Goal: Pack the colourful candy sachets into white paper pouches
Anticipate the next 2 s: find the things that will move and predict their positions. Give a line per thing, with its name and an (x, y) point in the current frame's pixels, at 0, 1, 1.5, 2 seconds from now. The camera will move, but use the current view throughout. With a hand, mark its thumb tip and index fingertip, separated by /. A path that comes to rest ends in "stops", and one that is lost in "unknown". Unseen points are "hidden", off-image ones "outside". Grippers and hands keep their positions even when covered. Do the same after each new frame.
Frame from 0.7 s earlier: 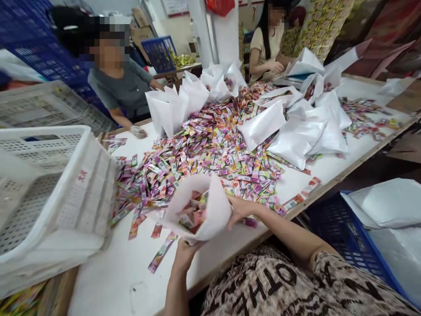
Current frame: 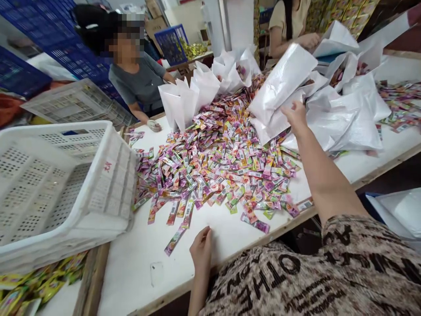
left hand: (210, 231)/(208, 229) (242, 211)/(232, 194) (189, 189)/(176, 190) unknown

